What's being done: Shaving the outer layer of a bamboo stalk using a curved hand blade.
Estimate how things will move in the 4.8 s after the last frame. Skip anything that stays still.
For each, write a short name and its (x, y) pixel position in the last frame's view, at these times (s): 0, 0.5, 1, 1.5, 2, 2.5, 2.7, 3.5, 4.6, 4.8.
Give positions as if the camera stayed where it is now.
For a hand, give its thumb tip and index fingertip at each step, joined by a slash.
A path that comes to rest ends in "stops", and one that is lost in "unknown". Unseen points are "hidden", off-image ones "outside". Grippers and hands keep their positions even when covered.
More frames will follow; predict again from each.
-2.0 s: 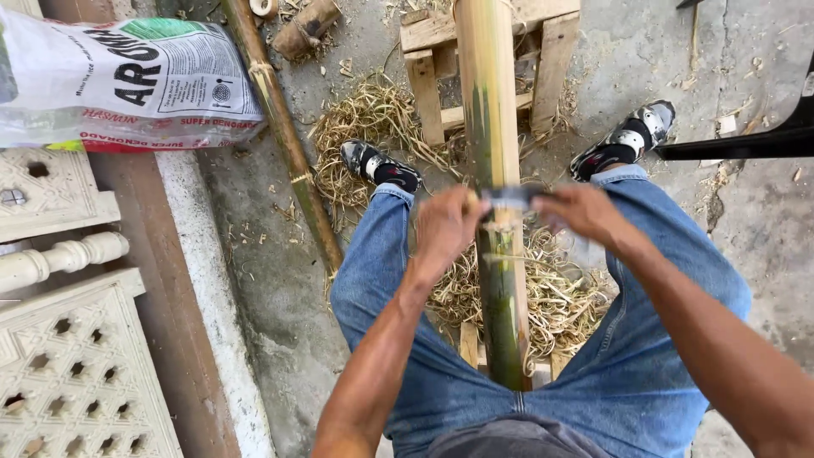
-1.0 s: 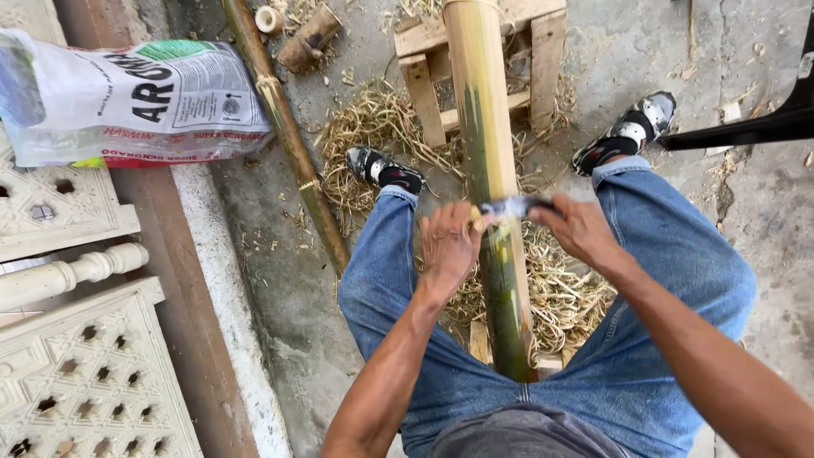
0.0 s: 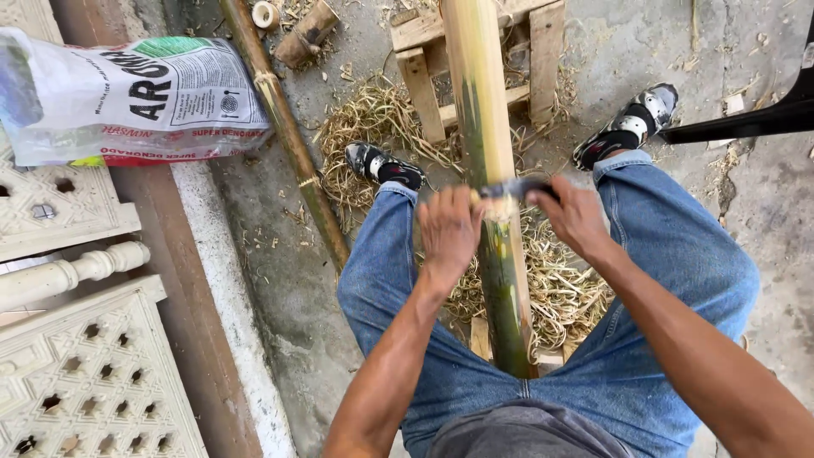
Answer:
curved hand blade: (511, 188) (484, 45) (485, 89) (485, 191) (456, 37) (493, 206) (487, 203) (488, 108) (480, 37) (482, 22)
left hand: (487, 200)/(468, 200) (458, 67)/(443, 71) (456, 107)/(443, 104) (458, 199)/(446, 196) (438, 56)/(425, 57) (463, 213)/(452, 211) (456, 211)/(448, 210) (465, 125)/(452, 124) (457, 61)/(440, 61) (456, 45)/(438, 38)
right hand: (531, 198)/(541, 201) (517, 46)/(523, 51) (512, 86)/(535, 91) (514, 196)/(534, 206) (481, 40)/(499, 34) (518, 208)/(546, 216) (519, 207)/(532, 213) (510, 113)/(541, 116) (505, 41)/(533, 48) (505, 26)/(532, 21)

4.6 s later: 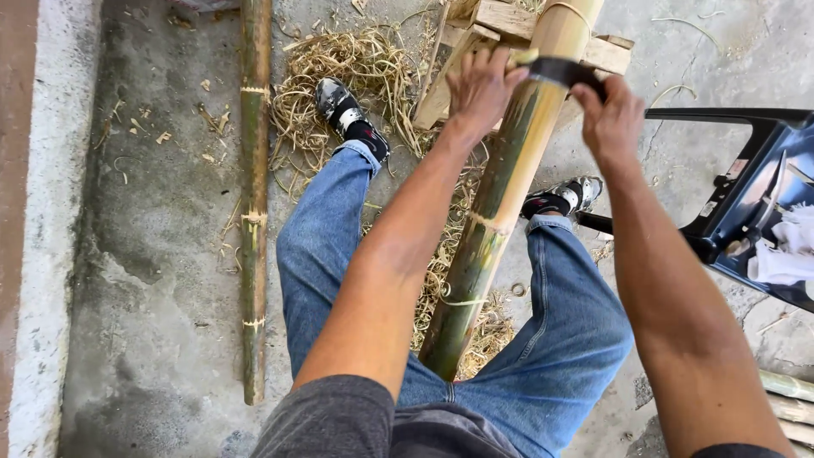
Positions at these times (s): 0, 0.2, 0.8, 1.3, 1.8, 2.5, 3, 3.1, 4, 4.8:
curved hand blade: (557, 70) (570, 59) (528, 171) (468, 268) (564, 69) (500, 227) (512, 196) (540, 132) (507, 204) (498, 236)
left hand: (525, 77)/(506, 68) (538, 63)/(522, 48) (500, 174)/(483, 162) (446, 263)/(435, 252) (528, 74)/(512, 64) (468, 229)/(459, 218) (480, 192)/(469, 178) (506, 133)/(491, 122) (468, 210)/(465, 198) (465, 242)/(455, 244)
right hand: (579, 85)/(591, 104) (591, 73)/(606, 83) (549, 187)/(572, 199) (494, 280)/(508, 291) (585, 87)/(601, 99) (518, 244)/(538, 262) (531, 215)/(545, 229) (560, 150)/(577, 167) (531, 222)/(548, 237) (517, 241)/(536, 252)

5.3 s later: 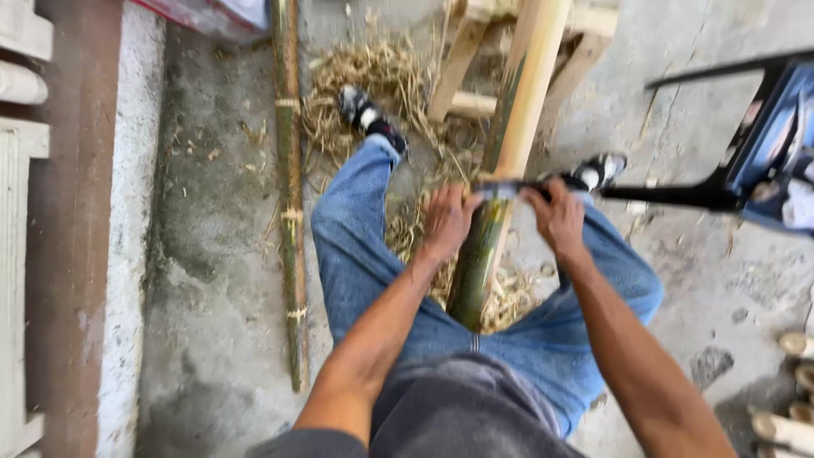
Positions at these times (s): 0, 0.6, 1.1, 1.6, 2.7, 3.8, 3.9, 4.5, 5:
curved hand blade: (501, 188) (507, 204) (490, 262) (515, 190) (516, 211) (508, 256) (497, 283) (503, 239) (516, 191)
left hand: (479, 199)/(465, 201) (484, 214)/(467, 214) (471, 264)/(455, 258) (494, 198)/(479, 184) (496, 211)/(478, 206) (495, 261)/(477, 255) (486, 284)/(470, 277) (487, 247)/(470, 239) (493, 198)/(477, 193)
right hand: (522, 196)/(544, 207) (523, 218)/(537, 229) (507, 267)/(518, 276) (525, 202)/(544, 210) (529, 215)/(540, 222) (518, 261)/(527, 266) (509, 286)/(516, 288) (519, 246)/(530, 253) (531, 204)/(544, 210)

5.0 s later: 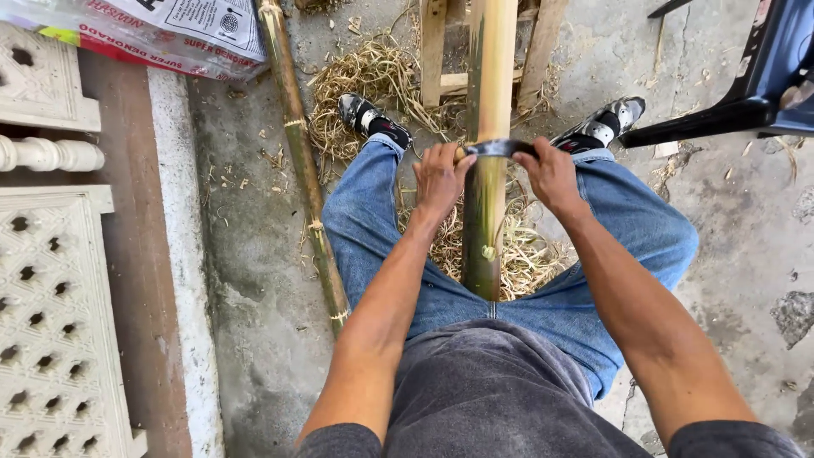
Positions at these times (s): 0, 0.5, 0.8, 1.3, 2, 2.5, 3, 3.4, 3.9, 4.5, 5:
curved hand blade: (496, 148) (488, 239) (491, 149) (477, 232) (481, 237) (489, 177) (486, 142) (477, 233) (490, 165) (497, 150) (492, 249)
left hand: (474, 161)/(459, 160) (468, 240)/(453, 235) (469, 160)/(455, 160) (458, 240)/(445, 237) (458, 239)/(446, 235) (465, 188)/(453, 188) (462, 154)/(450, 156) (454, 235)/(440, 240) (467, 181)/(453, 185) (471, 167)/(453, 167) (467, 260)/(450, 260)
right hand: (515, 157)/(532, 160) (521, 240)/(522, 238) (514, 155)/(530, 164) (510, 237)/(513, 238) (509, 237)/(520, 238) (512, 187)/(531, 196) (505, 152)/(522, 157) (503, 231)/(510, 233) (511, 169)/(530, 173) (516, 157)/(526, 154) (520, 255)/(526, 259)

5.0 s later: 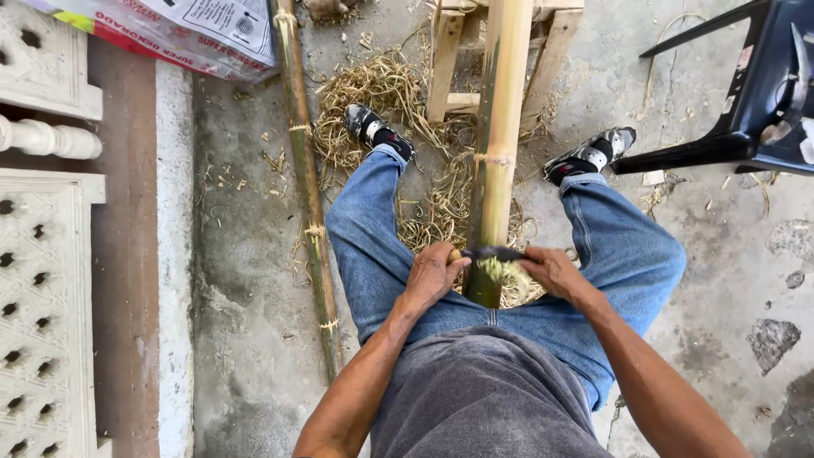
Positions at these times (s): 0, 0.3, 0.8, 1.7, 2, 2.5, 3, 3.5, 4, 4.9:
curved hand blade: (491, 253) (442, 178) (384, 124) (453, 160) (459, 170) (470, 164) (468, 171) (461, 198) (465, 166) (465, 199)
left hand: (467, 261)/(450, 260) (418, 227)/(411, 239) (381, 177)/(391, 195) (439, 203)/(440, 214) (454, 195)/(455, 214) (469, 182)/(463, 200) (468, 189)/(462, 202) (456, 216)/(449, 233) (465, 186)/(461, 202) (462, 221)/(456, 235)
right hand: (517, 261)/(521, 266) (532, 210)/(537, 201) (467, 204)/(506, 206) (465, 174)/(484, 148) (443, 145)/(456, 148) (464, 130)/(475, 150) (462, 138)/(473, 155) (453, 170)/(460, 179) (459, 134)/(471, 152) (457, 171)/(470, 188)

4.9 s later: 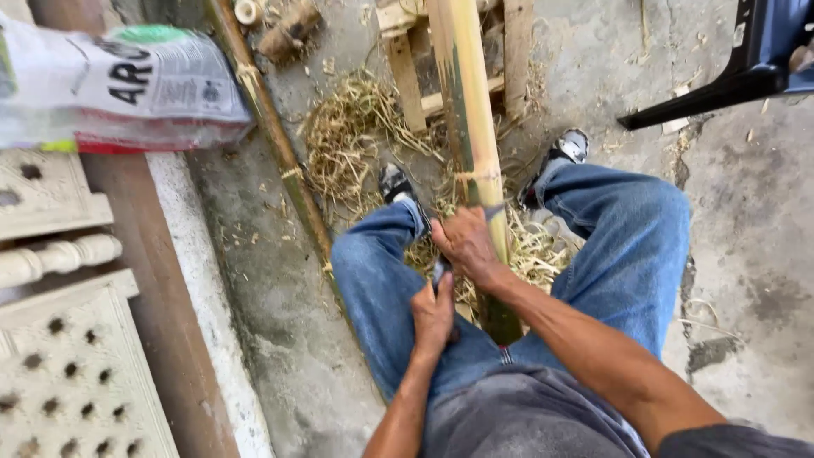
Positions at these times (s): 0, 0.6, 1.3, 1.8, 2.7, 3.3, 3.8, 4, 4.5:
curved hand blade: (448, 249) (462, 214) (462, 222) (462, 226) (468, 252) (467, 208) (459, 218) (461, 207) (451, 224)
left hand: (451, 272)/(451, 284) (465, 236)/(463, 246) (463, 248)/(465, 255) (465, 248)/(466, 259) (465, 273)/(463, 286) (466, 234)/(463, 243) (457, 240)/(454, 248) (459, 228)/(457, 236) (450, 248)/(451, 267)
right hand: (430, 226)/(449, 238) (448, 183)/(461, 198) (443, 195)/(460, 211) (447, 197)/(461, 212) (455, 216)/(468, 230) (448, 177)/(461, 196) (439, 190)/(451, 204) (442, 175)/(458, 194) (434, 197)/(451, 210)

